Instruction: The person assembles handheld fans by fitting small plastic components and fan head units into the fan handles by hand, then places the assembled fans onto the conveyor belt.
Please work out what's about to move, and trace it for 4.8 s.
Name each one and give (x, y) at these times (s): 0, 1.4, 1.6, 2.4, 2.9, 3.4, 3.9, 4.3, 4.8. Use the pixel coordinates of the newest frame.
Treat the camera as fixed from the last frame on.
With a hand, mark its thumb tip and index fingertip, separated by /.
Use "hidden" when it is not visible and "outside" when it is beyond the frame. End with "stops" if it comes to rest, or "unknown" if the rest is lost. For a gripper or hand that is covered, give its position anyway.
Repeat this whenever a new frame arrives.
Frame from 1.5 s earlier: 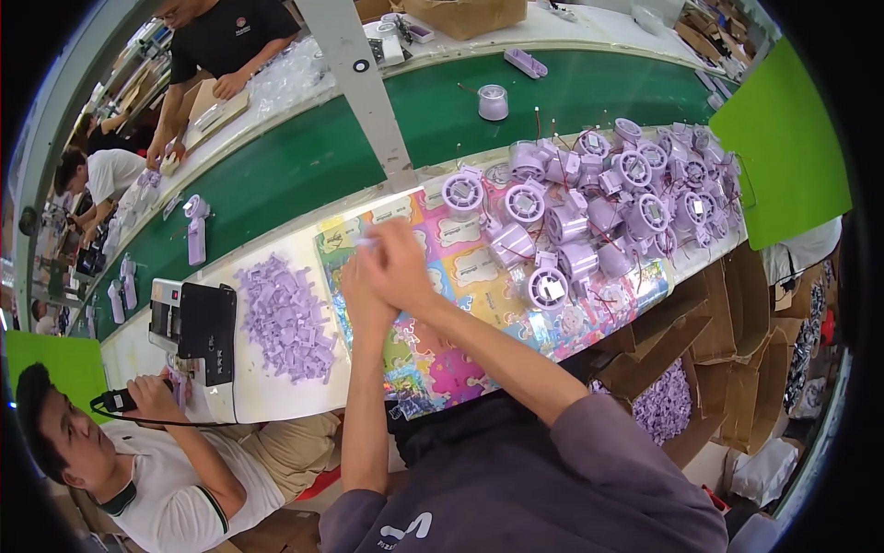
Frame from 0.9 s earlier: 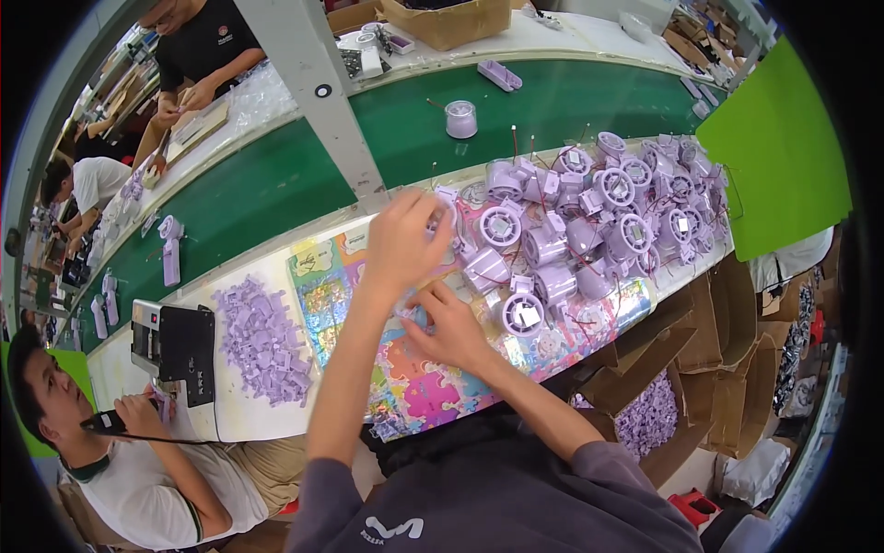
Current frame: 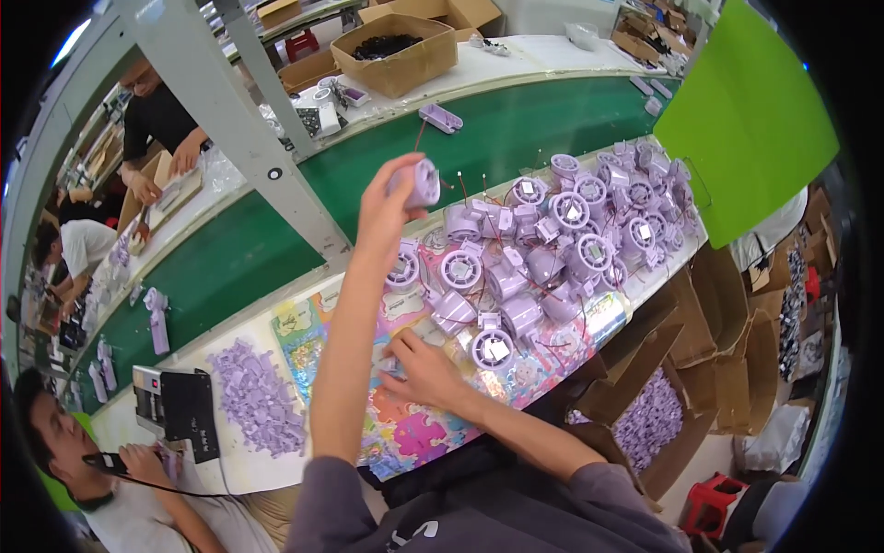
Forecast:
purple fan head with wire: (418, 182) (376, 407) (378, 404) stops
left hand: (414, 173)/(422, 164) (377, 397)/(374, 377) (382, 390)/(379, 379) (366, 380)/(371, 376) stops
right hand: (386, 372)/(393, 355) (390, 394)/(386, 378) (394, 394)/(387, 379) (387, 389)/(388, 380) (385, 399)/(391, 390) stops

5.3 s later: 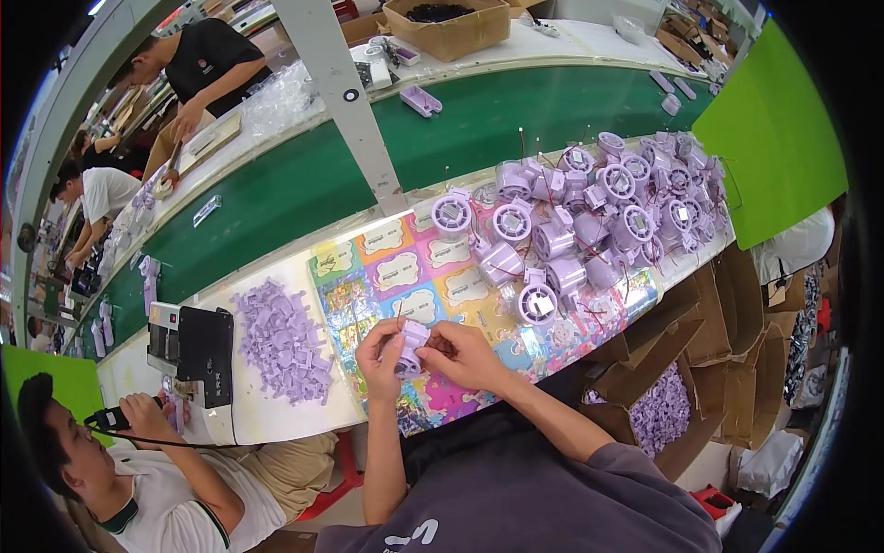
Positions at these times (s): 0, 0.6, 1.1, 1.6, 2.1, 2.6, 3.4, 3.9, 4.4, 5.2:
purple fan head with wire: (410, 350) (410, 350) (453, 323) (439, 328) (439, 324) (436, 326) (445, 331) (453, 344) (447, 349) (462, 345)
purple fan handle: (421, 101) (421, 101) (421, 101) (421, 101) (417, 81) (355, 166) (386, 358) (398, 365) (395, 367) (417, 363)
small purple plastic clip: (417, 330) (418, 329) (458, 297) (433, 309) (428, 314) (428, 306) (427, 317) (422, 347) hidden hidden
left hand: (397, 336)/(402, 326) (400, 338)/(403, 326) (412, 311)/(414, 284) (355, 163)/(358, 138) (387, 141)/(380, 121) (347, 197)/(333, 189) (386, 354)/(379, 333) (405, 370)/(407, 326) (414, 367)/(409, 332) (434, 363)/(429, 334)
right hand: (419, 353)/(429, 346) (422, 351)/(429, 344) (426, 345)/(453, 297) (418, 349)/(441, 307) (411, 353)/(439, 309) (413, 346)/(440, 288) (436, 354)/(450, 279) (468, 357)/(435, 318) (468, 350)/(417, 327) (484, 350)/(430, 326)

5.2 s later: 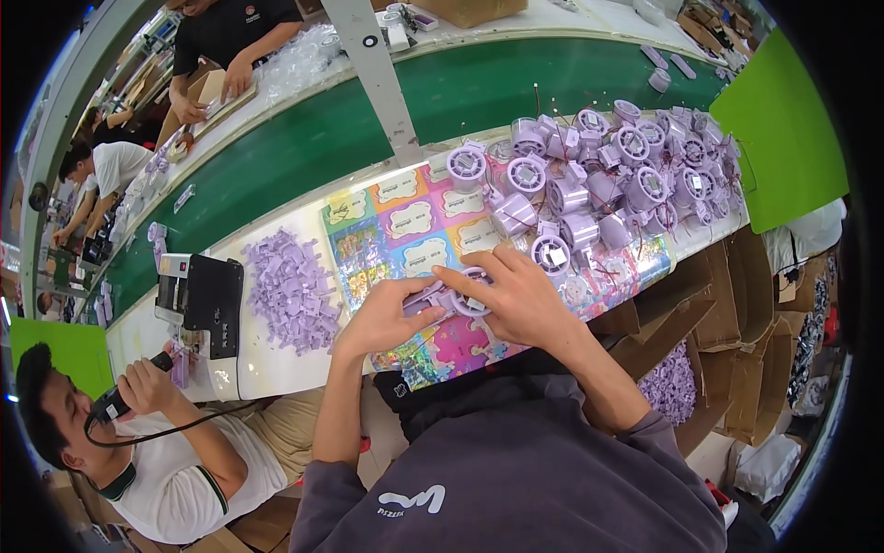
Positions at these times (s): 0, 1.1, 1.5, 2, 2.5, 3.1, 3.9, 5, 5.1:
purple fan head with wire: (472, 292) (462, 266) (460, 251) (409, 161) (338, 112) (284, 124) stops
purple fan handle: (425, 300) (423, 298) (424, 295) (391, 225) (343, 151) (289, 156) stops
left hand: (442, 313)/(439, 285) (432, 304)/(433, 276) (432, 290)/(423, 266) (383, 214)/(364, 185) (331, 137)/(319, 135) (310, 151)/(291, 148) (312, 251)/(315, 242) (442, 257)/(437, 254) (442, 257)/(438, 255)
right hand: (494, 301)/(440, 270) (471, 303)/(456, 237) (466, 299)/(458, 240) (463, 299)/(454, 264) (459, 297)/(456, 287) (458, 294)/(456, 286) (459, 296)/(456, 288) (460, 298)/(452, 273) (460, 297)/(452, 274)

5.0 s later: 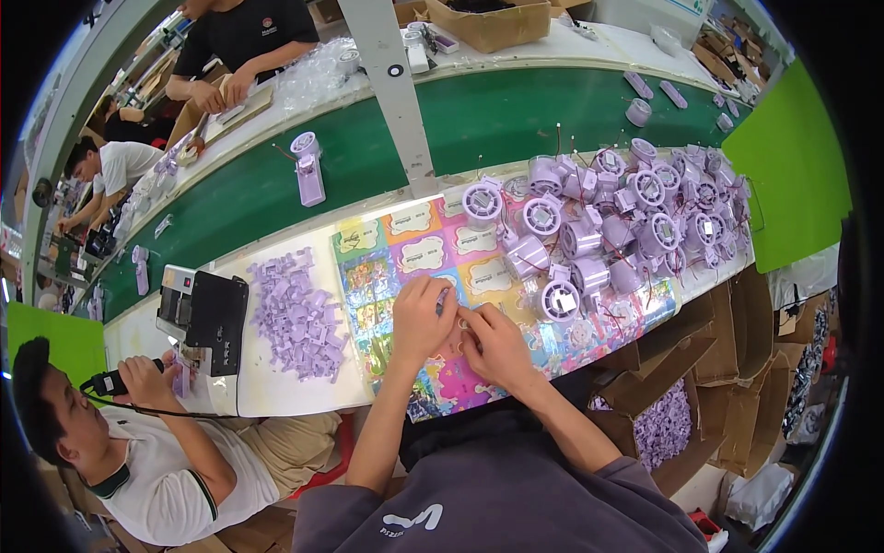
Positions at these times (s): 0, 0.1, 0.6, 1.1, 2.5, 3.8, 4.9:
small purple plastic clip: (442, 300) (442, 300) (443, 301) (436, 304) (424, 193) (428, 195) (438, 202)
left hand: (452, 292)/(447, 289) (452, 293)/(447, 290) (452, 290)/(448, 289) (446, 296)/(445, 291) (436, 183)/(439, 188) (438, 188)/(441, 194) (452, 188)/(445, 199)
right hand: (467, 334)/(461, 310) (467, 334)/(461, 310) (468, 334)/(461, 316) (462, 341)/(456, 321) (454, 341)/(462, 332) stops

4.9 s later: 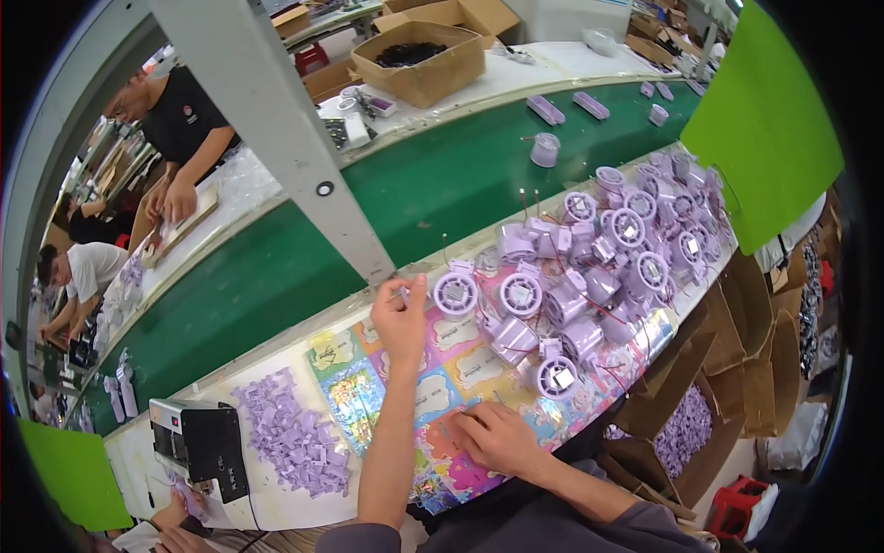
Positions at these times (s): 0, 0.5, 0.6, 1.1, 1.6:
purple fan head with wire: (544, 149) (544, 149) (544, 149) (530, 154) (526, 158)
left hand: (417, 277)/(412, 289) (413, 281)/(405, 308) (414, 282)/(407, 308) (421, 282)/(416, 304) (431, 285)/(423, 292)
right hand: (459, 435)/(459, 421) (510, 347)/(500, 331) (516, 238)/(511, 223) (547, 162)/(532, 129) (536, 172)/(521, 134)

